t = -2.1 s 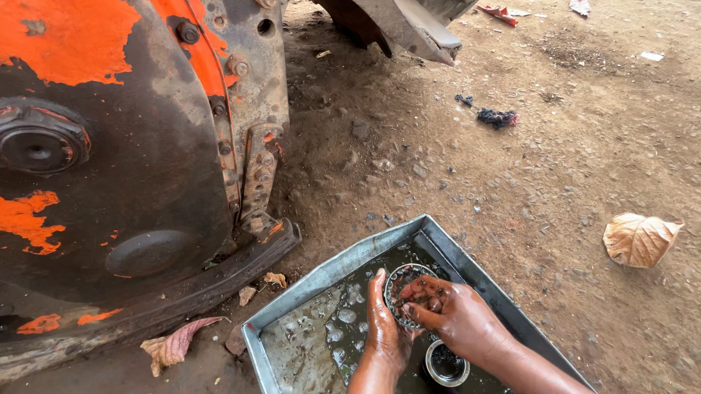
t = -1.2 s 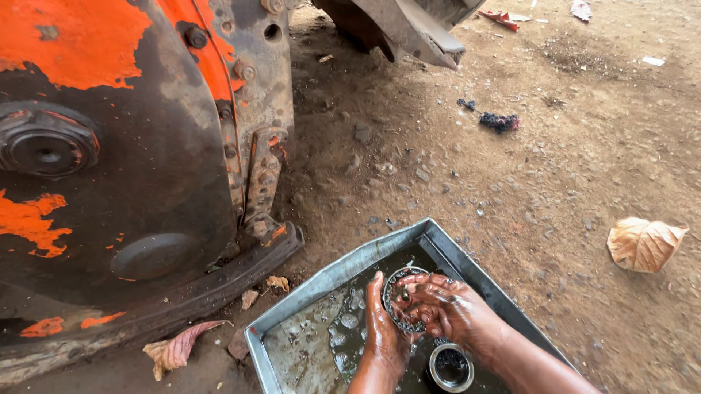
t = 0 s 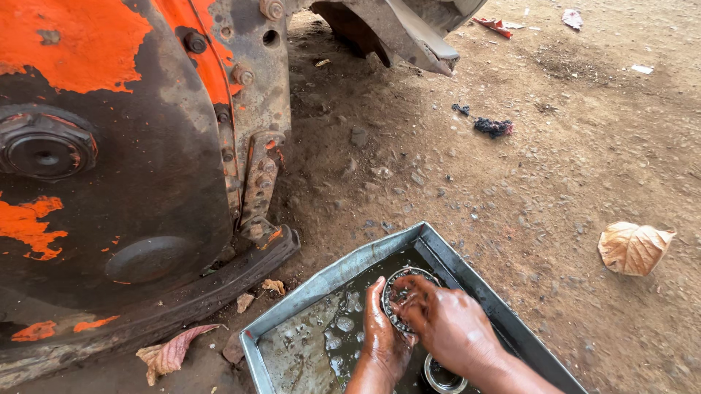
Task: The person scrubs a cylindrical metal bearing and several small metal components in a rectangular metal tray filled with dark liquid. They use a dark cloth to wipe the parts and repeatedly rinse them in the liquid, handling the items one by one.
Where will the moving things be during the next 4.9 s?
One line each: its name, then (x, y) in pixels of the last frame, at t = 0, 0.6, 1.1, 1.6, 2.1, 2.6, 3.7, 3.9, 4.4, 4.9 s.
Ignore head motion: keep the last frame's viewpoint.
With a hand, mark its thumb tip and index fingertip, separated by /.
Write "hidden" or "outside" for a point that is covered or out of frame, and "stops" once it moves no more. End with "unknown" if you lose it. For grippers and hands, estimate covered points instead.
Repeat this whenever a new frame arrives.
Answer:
round metal roller bearing: (411, 299) (419, 312) (392, 295) (366, 297) (380, 307) (389, 307) (396, 306) (404, 311) (410, 311) (413, 312)
left hand: (376, 278)/(409, 287) (387, 288)/(415, 294) (359, 274)/(391, 268) (328, 280)/(361, 269) (343, 289)/(374, 282) (353, 287)/(384, 281) (363, 285)/(393, 280) (371, 288)/(401, 288) (376, 288)/(403, 287) (382, 287)/(411, 288)
right hand: (400, 309)/(401, 287) (417, 299)/(415, 268) (445, 263)/(445, 259) (394, 315)/(382, 307) (409, 334)/(399, 312) (427, 360)/(419, 338) (440, 270)/(428, 265) (422, 278)/(412, 269) (432, 280)/(423, 273) (423, 290)/(418, 273)

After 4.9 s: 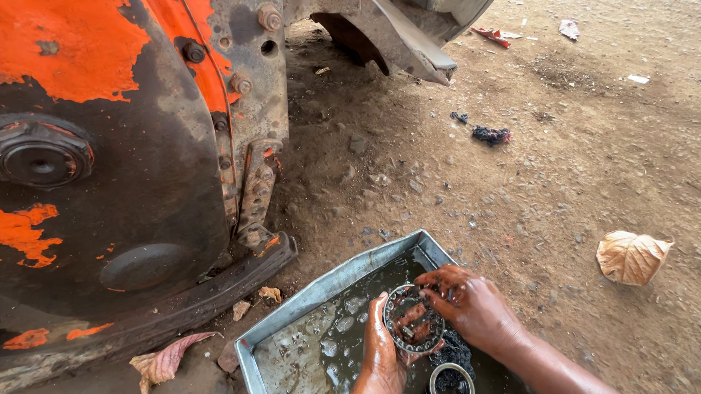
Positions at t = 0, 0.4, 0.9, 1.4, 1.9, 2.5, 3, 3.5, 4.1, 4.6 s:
right hand: (424, 297)/(419, 279) (419, 307)/(417, 289) (419, 310)/(419, 293) (418, 308)/(418, 291) (422, 314)/(417, 295) (419, 309)/(416, 288) (417, 305)/(419, 286) (417, 295)/(421, 279) (413, 290)/(416, 275) (411, 296)/(412, 275)

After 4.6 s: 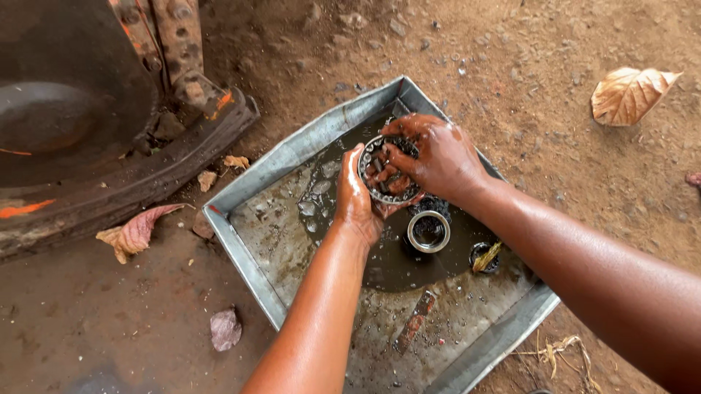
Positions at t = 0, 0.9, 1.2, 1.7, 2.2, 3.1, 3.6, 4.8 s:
round metal roller bearing: (391, 169) (391, 171) (395, 174) (394, 174) (390, 180) (388, 179) (391, 181) (398, 185)
left hand: (356, 141)/(390, 148) (355, 148)/(394, 153) (359, 151)/(389, 157) (359, 151)/(392, 154) (355, 159)/(386, 160) (354, 156)/(392, 159) (357, 159)/(392, 160) (360, 161)/(393, 165)
right hand: (385, 155)/(388, 132) (395, 162)/(402, 153) (393, 169)/(398, 153) (388, 175)/(387, 155) (400, 167)/(397, 161) (403, 149)/(402, 142) (397, 156)/(393, 139) (393, 173)/(396, 150)

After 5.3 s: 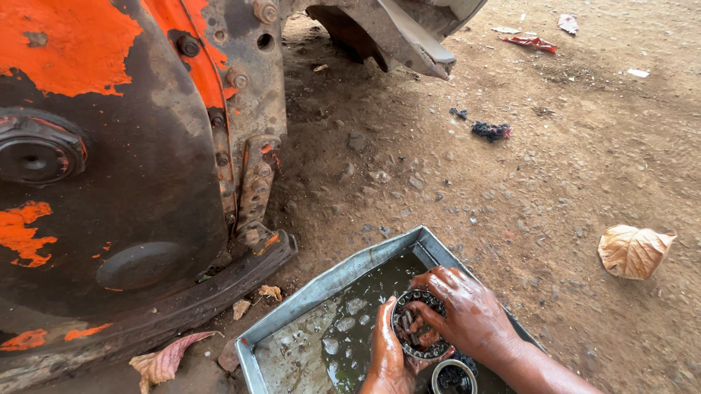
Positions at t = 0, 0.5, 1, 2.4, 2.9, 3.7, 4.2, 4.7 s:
round metal roller bearing: (423, 325) (426, 329) (427, 331) (427, 330) (414, 318) stops
right hand: (413, 310)/(414, 283) (418, 308)/(420, 289) (415, 313)/(413, 288) (419, 316)/(416, 290) (415, 310)/(415, 300) (401, 330)/(397, 305) (407, 332)/(399, 307) (411, 332)/(404, 303)

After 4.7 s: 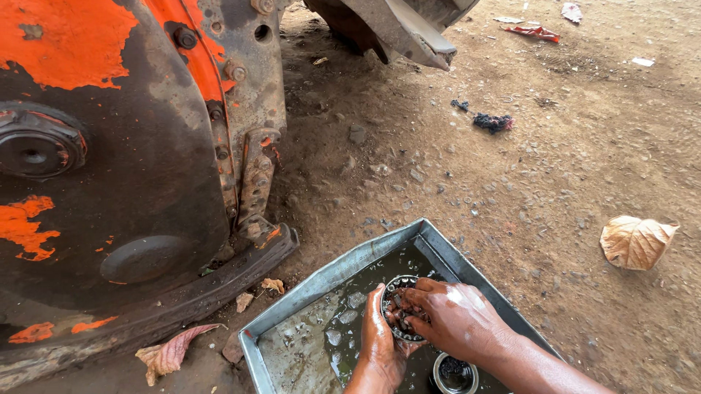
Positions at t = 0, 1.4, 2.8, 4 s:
right hand: (410, 324)/(403, 296) (397, 313)/(398, 293) (413, 317)/(421, 315) (400, 309)/(400, 287)

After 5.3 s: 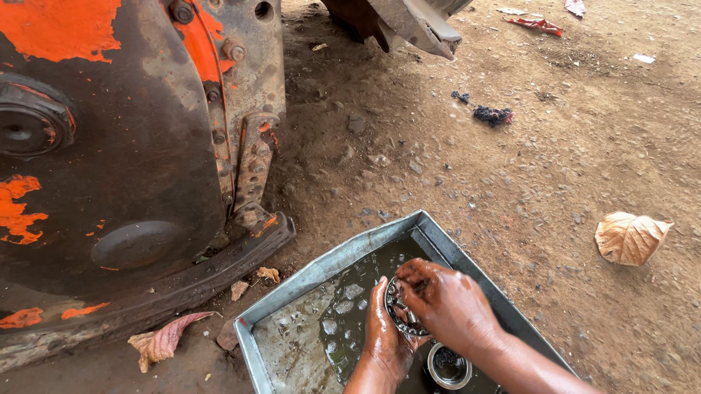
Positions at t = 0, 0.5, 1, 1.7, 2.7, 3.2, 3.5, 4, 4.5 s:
right hand: (402, 288)/(401, 269) (402, 314)/(404, 290) (404, 308)/(411, 288) (401, 313)/(402, 300) (397, 311)/(400, 298) (396, 310)/(404, 297) (406, 287)/(409, 274) (409, 324)/(404, 297) (404, 316)/(395, 296)

